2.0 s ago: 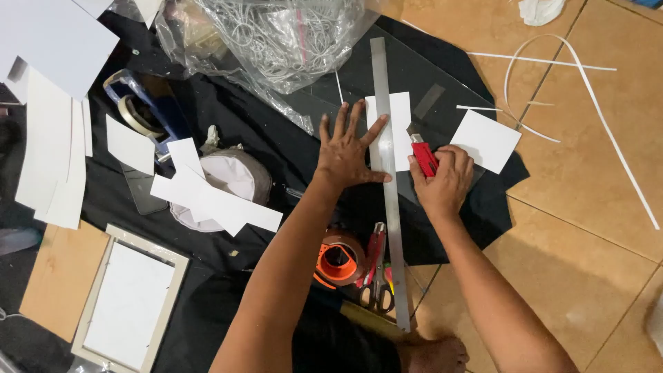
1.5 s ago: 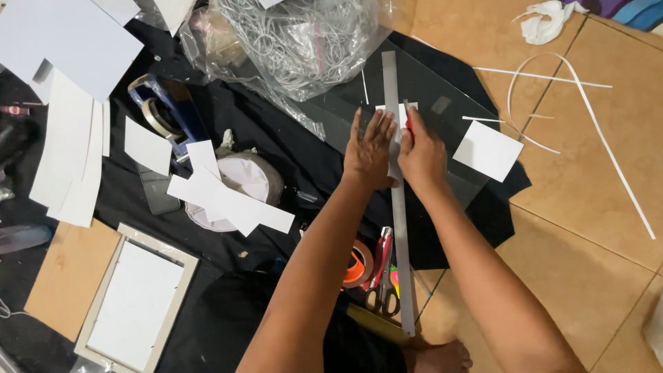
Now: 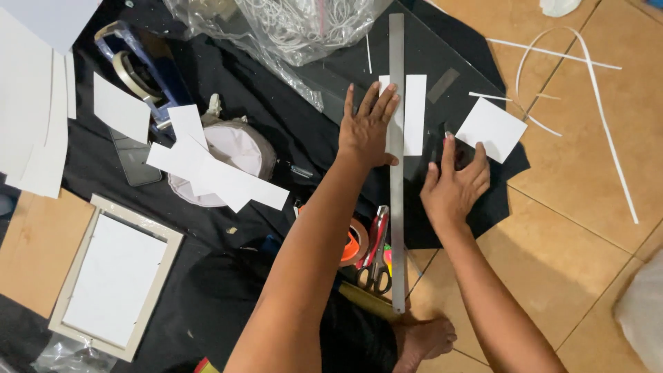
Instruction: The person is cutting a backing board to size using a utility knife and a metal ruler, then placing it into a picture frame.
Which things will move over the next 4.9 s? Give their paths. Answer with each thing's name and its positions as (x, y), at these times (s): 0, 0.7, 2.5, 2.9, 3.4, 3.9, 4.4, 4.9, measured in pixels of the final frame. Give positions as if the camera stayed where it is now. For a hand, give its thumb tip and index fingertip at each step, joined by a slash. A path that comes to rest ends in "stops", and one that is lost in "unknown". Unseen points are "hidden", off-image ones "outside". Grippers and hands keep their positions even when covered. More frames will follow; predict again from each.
white paper strip: (415, 115) (417, 150) hidden outside (104, 372) (106, 362) (108, 360) (108, 357)
left hand: (398, 161)/(394, 95) (380, 168)/(388, 149) (221, 343)/(215, 320) outside/(124, 362) outside outside outside outside
right hand: (432, 162)/(447, 135) (403, 187)/(411, 158) unknown

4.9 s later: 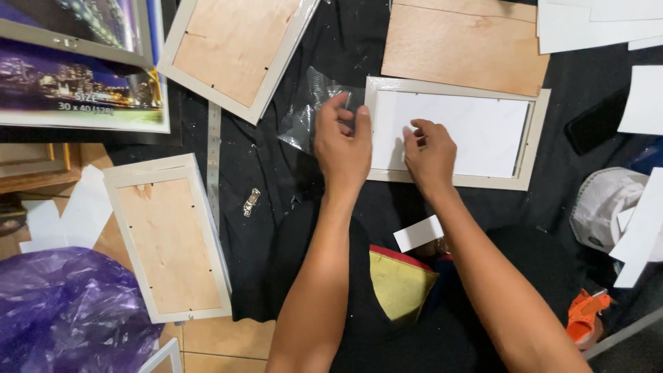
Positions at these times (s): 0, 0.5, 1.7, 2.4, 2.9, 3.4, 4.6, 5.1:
left hand: (366, 115)/(347, 101) (384, 159)/(396, 116) (381, 163)/(385, 111) (381, 163)/(384, 110) (383, 162)/(387, 109) (390, 168)/(397, 112) stops
right hand: (408, 135)/(413, 128) (434, 168)/(446, 143) (432, 163)/(451, 134) (432, 163)/(450, 133) (435, 162)/(454, 133) outside outside outside

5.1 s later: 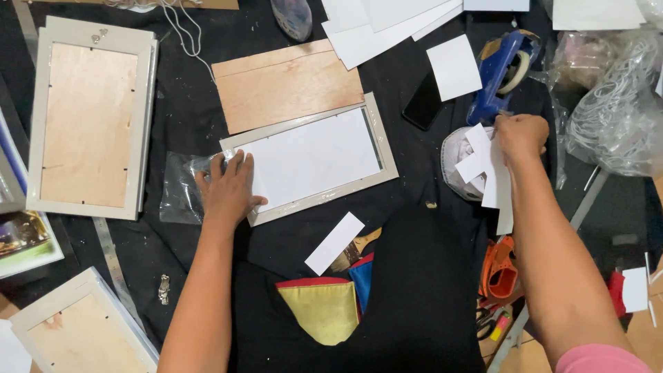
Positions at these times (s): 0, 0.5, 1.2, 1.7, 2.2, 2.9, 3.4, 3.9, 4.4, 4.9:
white paper strip: (335, 243) (335, 243) (335, 243) (335, 243) (335, 243) (335, 243) (335, 243) (335, 243) (339, 233) (339, 173)
left hand: (264, 202)/(246, 155) (256, 204)/(240, 159) (254, 207)/(238, 163) (253, 205)/(236, 160) (252, 203)/(236, 158) (236, 174)/(196, 142) (255, 175)/(222, 148) (245, 174)/(205, 152) (331, 255)/(314, 245) (336, 185)/(330, 186)
right hand: (500, 118)/(499, 132) (372, 146)/(371, 143) (259, 183)/(270, 173) (253, 181)/(263, 176) (253, 172)/(272, 172) (498, 106)/(493, 109) (510, 106)/(504, 116) (493, 125)/(505, 138) (492, 109)/(496, 107) (385, 155)/(400, 142)

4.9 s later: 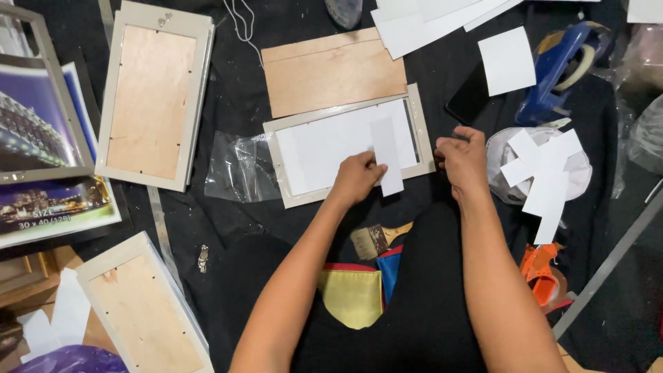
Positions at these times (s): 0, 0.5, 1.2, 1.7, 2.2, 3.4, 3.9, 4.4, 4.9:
white paper strip: (386, 156) (398, 135) (397, 132) (394, 123) (394, 120) (401, 134) (404, 133) (410, 131) (404, 129)
left hand: (384, 168)/(378, 169) (403, 153)/(398, 122) (408, 162)/(410, 143) (417, 153)/(413, 150) (422, 151)/(414, 152) (397, 160)/(388, 121) (397, 159)/(389, 120) stops
right hand: (440, 143)/(458, 131) (433, 147)/(458, 126) (441, 156)/(457, 133) (438, 153)/(454, 134) (436, 152)/(452, 135) (434, 157)/(443, 137) stops

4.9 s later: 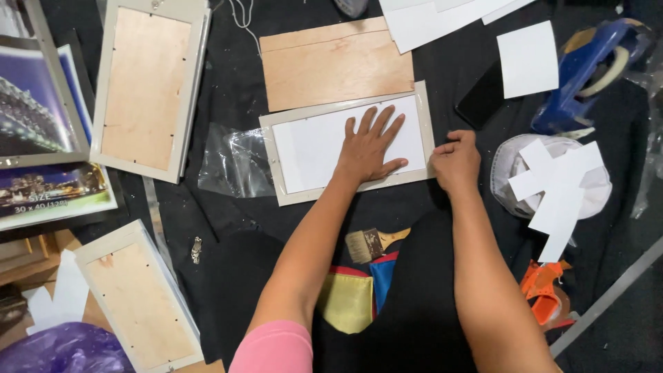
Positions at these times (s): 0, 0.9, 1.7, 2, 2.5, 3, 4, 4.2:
right hand: (442, 159)/(452, 139) (419, 148)/(451, 134) (429, 148)/(457, 134) (430, 149)/(457, 134) (447, 132)/(452, 126) (401, 147)/(415, 127) (564, 89)/(565, 98) (642, 107)/(639, 121)

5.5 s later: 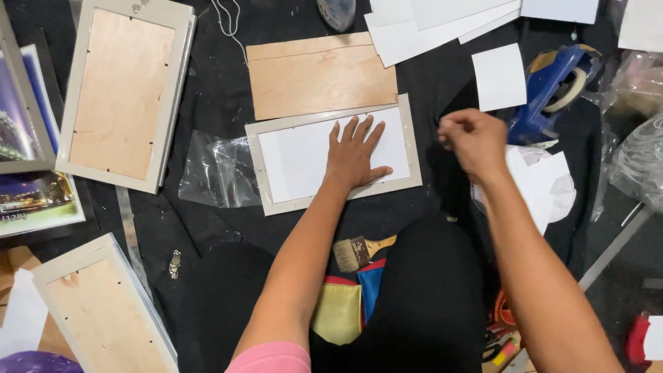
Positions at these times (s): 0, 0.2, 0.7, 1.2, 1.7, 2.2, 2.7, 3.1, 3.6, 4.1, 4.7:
left hand: (391, 170)/(381, 127) (391, 168)/(383, 129) (393, 167)/(385, 132) (390, 168)/(387, 129) (392, 169)/(389, 129) (392, 168)/(388, 128) (383, 154)/(386, 134) (381, 152)/(386, 132) (382, 153)/(386, 132) (399, 154)/(389, 113) (315, 167)/(270, 123)
right hand: (449, 123)/(448, 119) (389, 118)/(401, 103) (383, 120)/(396, 104) (532, 94)/(538, 104) (567, 126)/(560, 137) (547, 140)/(549, 153) (456, 151)/(452, 148) (391, 170)/(403, 160) (395, 172)/(420, 148) (572, 124)/(568, 132) (547, 142)/(550, 151)

